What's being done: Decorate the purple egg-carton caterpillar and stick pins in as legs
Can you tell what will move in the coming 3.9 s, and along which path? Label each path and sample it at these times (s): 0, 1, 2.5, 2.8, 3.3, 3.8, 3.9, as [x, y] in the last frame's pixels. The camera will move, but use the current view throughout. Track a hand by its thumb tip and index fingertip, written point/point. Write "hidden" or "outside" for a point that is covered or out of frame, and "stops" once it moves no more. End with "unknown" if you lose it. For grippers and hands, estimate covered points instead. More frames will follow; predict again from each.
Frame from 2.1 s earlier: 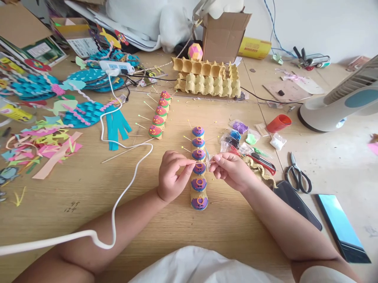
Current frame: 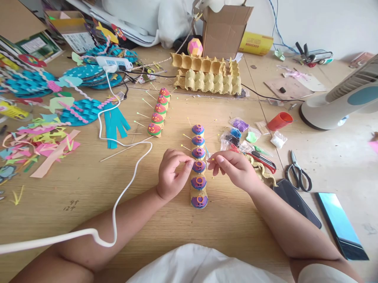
toothpick with yellow clay tip: [204, 160] [204, 162] [220, 154] [220, 150] [218, 154] stops
left hand: [190, 161]/[192, 163] [193, 161]/[194, 163] [199, 169]/[201, 165] [201, 171]/[202, 159] [190, 163]/[190, 163] [182, 156]/[181, 146] [184, 156]/[184, 145]
right hand: [215, 156]/[210, 168] [211, 158]/[211, 168] [211, 156]/[212, 157] [216, 149]/[214, 150] [211, 153]/[210, 154] stops

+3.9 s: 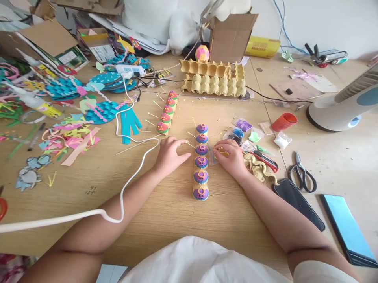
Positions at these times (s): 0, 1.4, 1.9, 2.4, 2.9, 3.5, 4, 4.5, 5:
left hand: [189, 153]/[188, 143] [195, 154]/[197, 145] [194, 154]/[197, 145] [195, 155]/[198, 145] stops
right hand: [214, 149]/[213, 151] [210, 148]/[212, 150] [208, 148]/[211, 150] stops

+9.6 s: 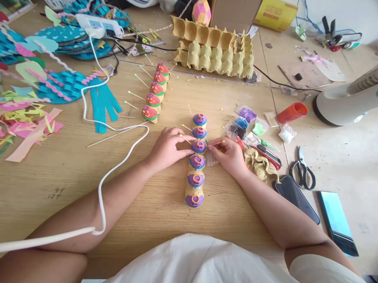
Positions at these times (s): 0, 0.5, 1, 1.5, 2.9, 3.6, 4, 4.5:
purple egg-carton caterpillar: [197, 161] [197, 161] [197, 161] [197, 161] [197, 154] [193, 141] [191, 134] [192, 134]
toothpick with yellow clay tip: [216, 145] [216, 145] [216, 145] [216, 144] [207, 119] stops
left hand: [193, 150]/[196, 139] [193, 150]/[196, 139] [193, 150]/[196, 139] [193, 150]/[196, 139] [173, 142]/[172, 128] [173, 141]/[174, 129] [175, 139]/[176, 130] [183, 141]/[184, 135]
right hand: [208, 145]/[209, 148] [209, 146]/[209, 147] [209, 146]/[209, 147] [209, 149]/[209, 145] [201, 158]/[200, 149] [197, 144]/[198, 137] [194, 137]/[196, 128] [220, 161]/[223, 143]

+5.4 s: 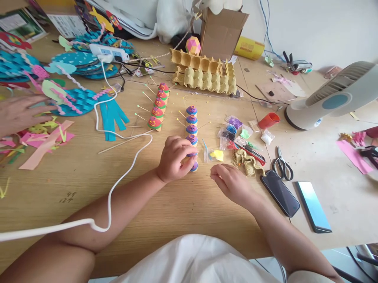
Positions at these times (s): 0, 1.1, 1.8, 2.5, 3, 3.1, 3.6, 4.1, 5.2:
plain wooden toothpick: hidden [205, 166] [206, 167] hidden hidden hidden [220, 146] [217, 150] [215, 156]
small plastic bag of yellow clay: [216, 155] [216, 155] [216, 155] [216, 154] [214, 157] [214, 156] [213, 159] [211, 162] [212, 166]
left hand: [194, 156]/[197, 153] [200, 163]/[202, 162] [200, 162]/[203, 161] [203, 170]/[204, 170] [201, 169]/[205, 165] [201, 168]/[205, 163] [201, 162]/[203, 161] [202, 163]/[203, 164] [201, 165]/[201, 167]
right hand: [212, 175]/[212, 178] [206, 167]/[203, 168] [207, 168]/[203, 169] [212, 156]/[214, 144] [205, 163]/[210, 147] [205, 163]/[210, 151] [214, 158]/[210, 153] [213, 163]/[207, 158] [201, 174]/[203, 157]

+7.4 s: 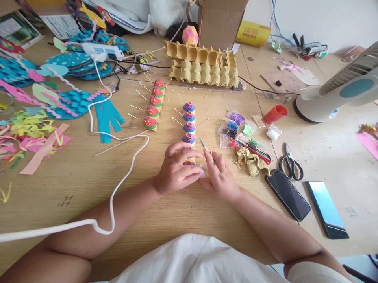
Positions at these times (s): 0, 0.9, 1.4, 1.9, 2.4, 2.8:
plain wooden toothpick: [211, 151] [212, 161] [214, 155] [209, 163] [208, 164] [208, 170]
small plastic bag of yellow clay: [205, 171] [215, 161] [214, 153] [217, 154] stops
pinch of yellow clay: hidden [199, 162] [193, 159] [193, 161] [198, 176] [198, 181]
left hand: [202, 170]/[200, 171] [194, 160]/[197, 160] [189, 157]/[197, 157] [190, 158]/[193, 160] [198, 175]/[196, 176] [198, 183]/[198, 178]
right hand: [200, 175]/[205, 149] [209, 161]/[209, 162] [217, 161]/[207, 159] [212, 168]/[204, 161] [199, 182]/[199, 171] [204, 182]/[199, 179]

